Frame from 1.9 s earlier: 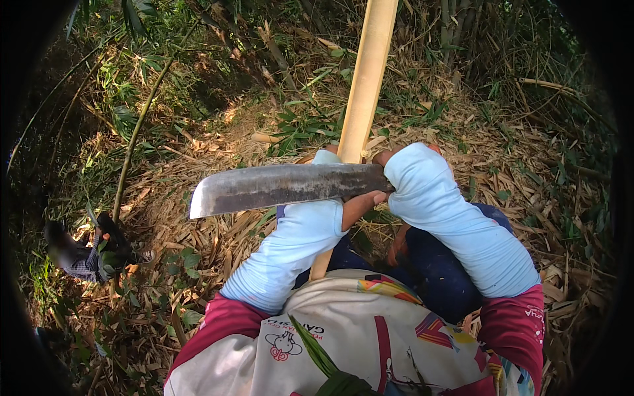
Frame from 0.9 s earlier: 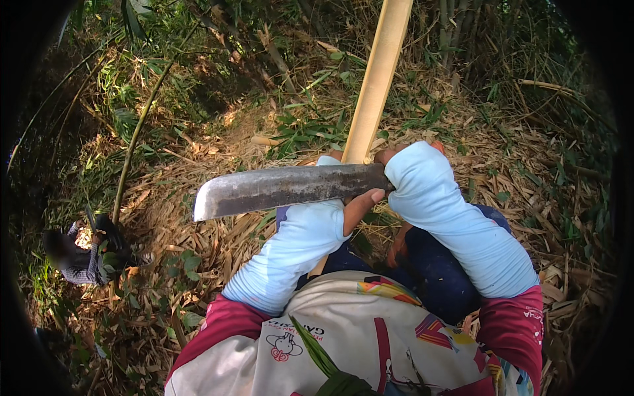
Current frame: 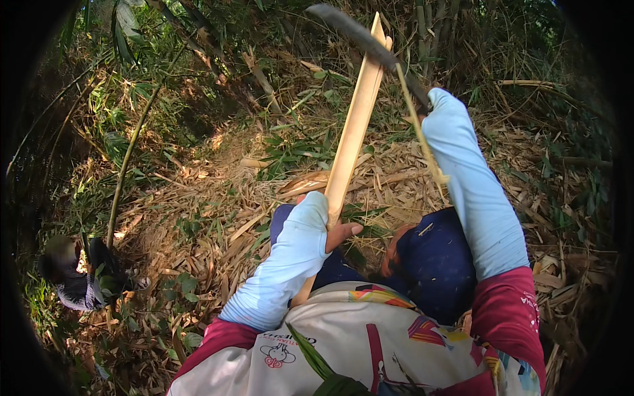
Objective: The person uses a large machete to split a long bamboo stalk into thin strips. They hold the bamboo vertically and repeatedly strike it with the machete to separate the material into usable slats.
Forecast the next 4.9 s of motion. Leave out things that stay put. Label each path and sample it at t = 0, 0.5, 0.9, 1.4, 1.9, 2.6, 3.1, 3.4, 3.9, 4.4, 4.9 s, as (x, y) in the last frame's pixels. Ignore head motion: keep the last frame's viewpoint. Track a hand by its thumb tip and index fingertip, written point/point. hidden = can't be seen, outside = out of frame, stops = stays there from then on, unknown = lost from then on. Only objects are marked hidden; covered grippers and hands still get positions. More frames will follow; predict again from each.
large machete: (381, 53) (462, 67) (342, 111) (318, 182) (336, 148) (464, 65) (319, 172) (313, 190) (309, 214) (308, 213) (303, 231)
pale split bamboo slat: (347, 158) (341, 151) (338, 144) (357, 141) (366, 127) (343, 152) (349, 135) (350, 140) (354, 148) (354, 155) (355, 162)
left hand: (356, 224)/(326, 212) (348, 206)/(333, 178) (344, 182)/(335, 159) (367, 195)/(356, 167) (366, 209)/(356, 180) (350, 219)/(333, 182) (362, 183)/(343, 150) (373, 199)/(339, 146) (392, 220)/(342, 158) (388, 222)/(341, 165) (388, 235)/(347, 172)
right hand: (423, 117)/(423, 109) (460, 122)/(470, 111) (401, 153)/(406, 136) (386, 183)/(382, 171) (408, 161)/(400, 144) (448, 111)/(459, 107) (392, 184)/(390, 172) (391, 191)/(384, 183) (389, 194)/(385, 182) (393, 197)/(387, 189) (386, 197)/(384, 187)

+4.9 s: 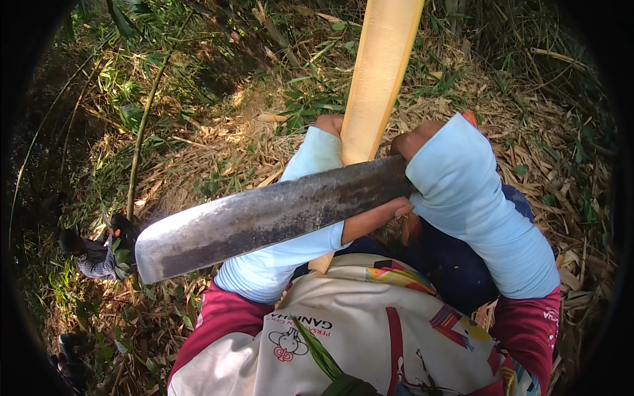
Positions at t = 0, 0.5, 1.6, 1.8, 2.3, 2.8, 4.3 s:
large machete: (302, 206) (300, 213) (310, 189) (314, 161) (330, 119) (373, 29) (311, 170)
pale split bamboo slat: (366, 121) (364, 124) (370, 121) (370, 112) (373, 93) (359, 129) (364, 96)
left hand: (405, 219)/(355, 134) (402, 218)/(352, 136) (401, 193)/(374, 156) (410, 178)/(385, 144) (397, 183)/(367, 139) (369, 209)/(341, 176) (380, 166)/(353, 104)
right hand: (406, 166)/(404, 153) (402, 175)/(402, 164) (408, 160)/(408, 147) (411, 146)/(411, 132) (421, 128)/(423, 111) (451, 89)/(453, 78) (414, 160)/(410, 146)

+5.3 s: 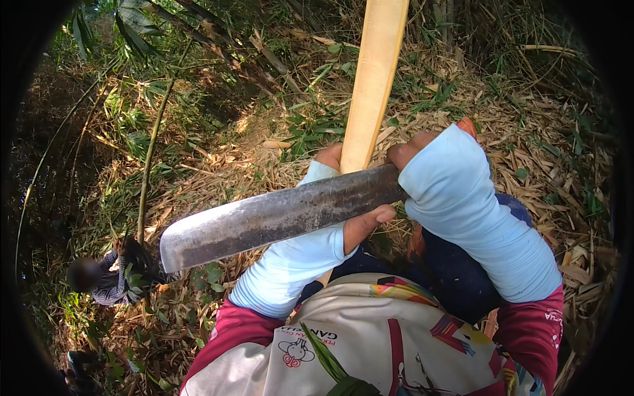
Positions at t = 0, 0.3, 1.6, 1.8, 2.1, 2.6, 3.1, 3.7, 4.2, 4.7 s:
large machete: (312, 207) (314, 206) (343, 114) (373, 44) (461, 28) (335, 94) (319, 192) (316, 197) (323, 186) (335, 129)
pale split bamboo slat: (362, 131) (362, 131) (353, 148) (354, 152) (344, 156) (345, 133) (350, 125) (358, 127) (361, 127) (357, 153)
left hand: (400, 218)/(347, 148) (400, 219)/(350, 160) (365, 218)/(341, 193) (354, 229)/(342, 196) (351, 229)/(337, 192) (354, 176)/(340, 148) (380, 199)/(350, 154) (382, 207)/(353, 169) (384, 195)/(364, 174) (363, 205)/(351, 185)
right hand: (403, 176)/(401, 166) (404, 177)/(401, 163) (431, 135)/(425, 120) (449, 100)/(447, 89) (478, 85)/(487, 74) (415, 142)/(414, 126) (403, 180)/(399, 165) (401, 172)/(398, 160) (400, 165)/(402, 156) (422, 146)/(415, 130)

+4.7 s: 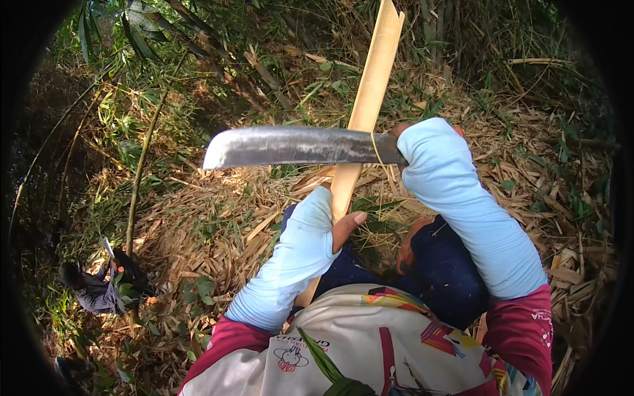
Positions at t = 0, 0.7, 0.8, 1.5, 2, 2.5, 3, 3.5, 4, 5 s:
large machete: (329, 146) (341, 138) (342, 141) (367, 86) (403, 49) (316, 201) (314, 203) (335, 134) (369, 68) (406, 57)
pale split bamboo slat: (349, 168) (338, 171) (338, 173) (321, 193) (309, 172) (332, 144) (339, 149) (349, 165) (339, 182) (347, 160)
left hand: (355, 217)/(343, 198) (336, 236)/(328, 213) (334, 239)/(325, 217) (317, 265)/(302, 256) (322, 232)/(313, 216) (359, 216)/(339, 172) (356, 233)/(349, 188) (353, 256)/(344, 207) (333, 279)/(318, 254) (341, 228)/(335, 217)
right hand: (410, 162)/(403, 147) (412, 155)/(408, 136) (412, 152)/(409, 136) (435, 118)/(433, 108) (431, 123)/(438, 109) (386, 197)/(381, 192) (386, 182)/(385, 180) (418, 155)/(415, 138) (435, 115)/(436, 103) (386, 142)/(396, 133)

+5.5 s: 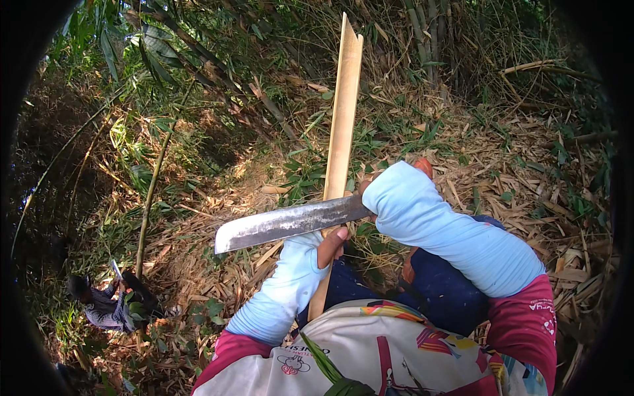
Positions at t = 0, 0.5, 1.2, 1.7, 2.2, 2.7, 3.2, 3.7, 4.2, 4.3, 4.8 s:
large machete: (315, 216) (323, 185) (403, 58) (328, 179) (462, 65) (372, 122) (330, 167) (331, 154) (333, 142) (337, 136) (354, 123)
pale split bamboo slat: (337, 170) (342, 164) (347, 200) (339, 200) (331, 204) (257, 172) (246, 178) (254, 180) (263, 170) (268, 165) (279, 146)
left hand: (344, 226)/(341, 219) (342, 240)/(339, 218) (329, 275)/(327, 260) (331, 268)/(329, 252) (321, 270)/(325, 250) (276, 195)/(263, 163) (272, 190)/(247, 165) (264, 209)/(254, 168) (229, 216)/(218, 189) (197, 264)/(191, 202) outside
right hand: (378, 210)/(375, 198) (394, 186)/(386, 175) (436, 121)/(438, 113) (394, 182)/(388, 171) (441, 111)/(447, 108) (381, 183)/(385, 157) (356, 227)/(359, 197) (363, 224)/(369, 202) (365, 215)/(368, 194) (369, 210)/(370, 190) (373, 200)/(376, 181)

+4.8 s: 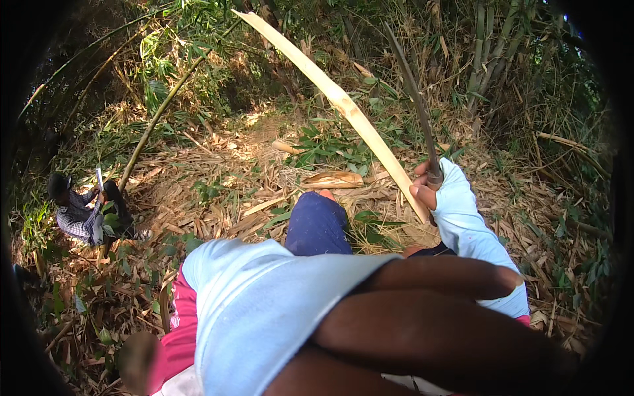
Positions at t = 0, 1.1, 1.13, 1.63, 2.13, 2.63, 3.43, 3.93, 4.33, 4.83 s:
large machete: (420, 114) (426, 107) (429, 105) (432, 107) (454, 128) (444, 113) (463, 122) (484, 135) (433, 158) (469, 139)
pale split bamboo slat: (342, 102) (352, 93) (355, 91) (363, 79) (394, 73) (411, 102) (419, 141) (416, 130) (381, 148) (416, 144)
right hand: (410, 189)/(418, 173) (414, 182)/(423, 168) (416, 182)/(424, 167) (422, 173)/(429, 162) (434, 173)/(442, 162) (430, 178)/(437, 168) (431, 176)/(441, 167) (438, 194)/(451, 182) (414, 230)/(426, 220) (467, 213)/(478, 192)

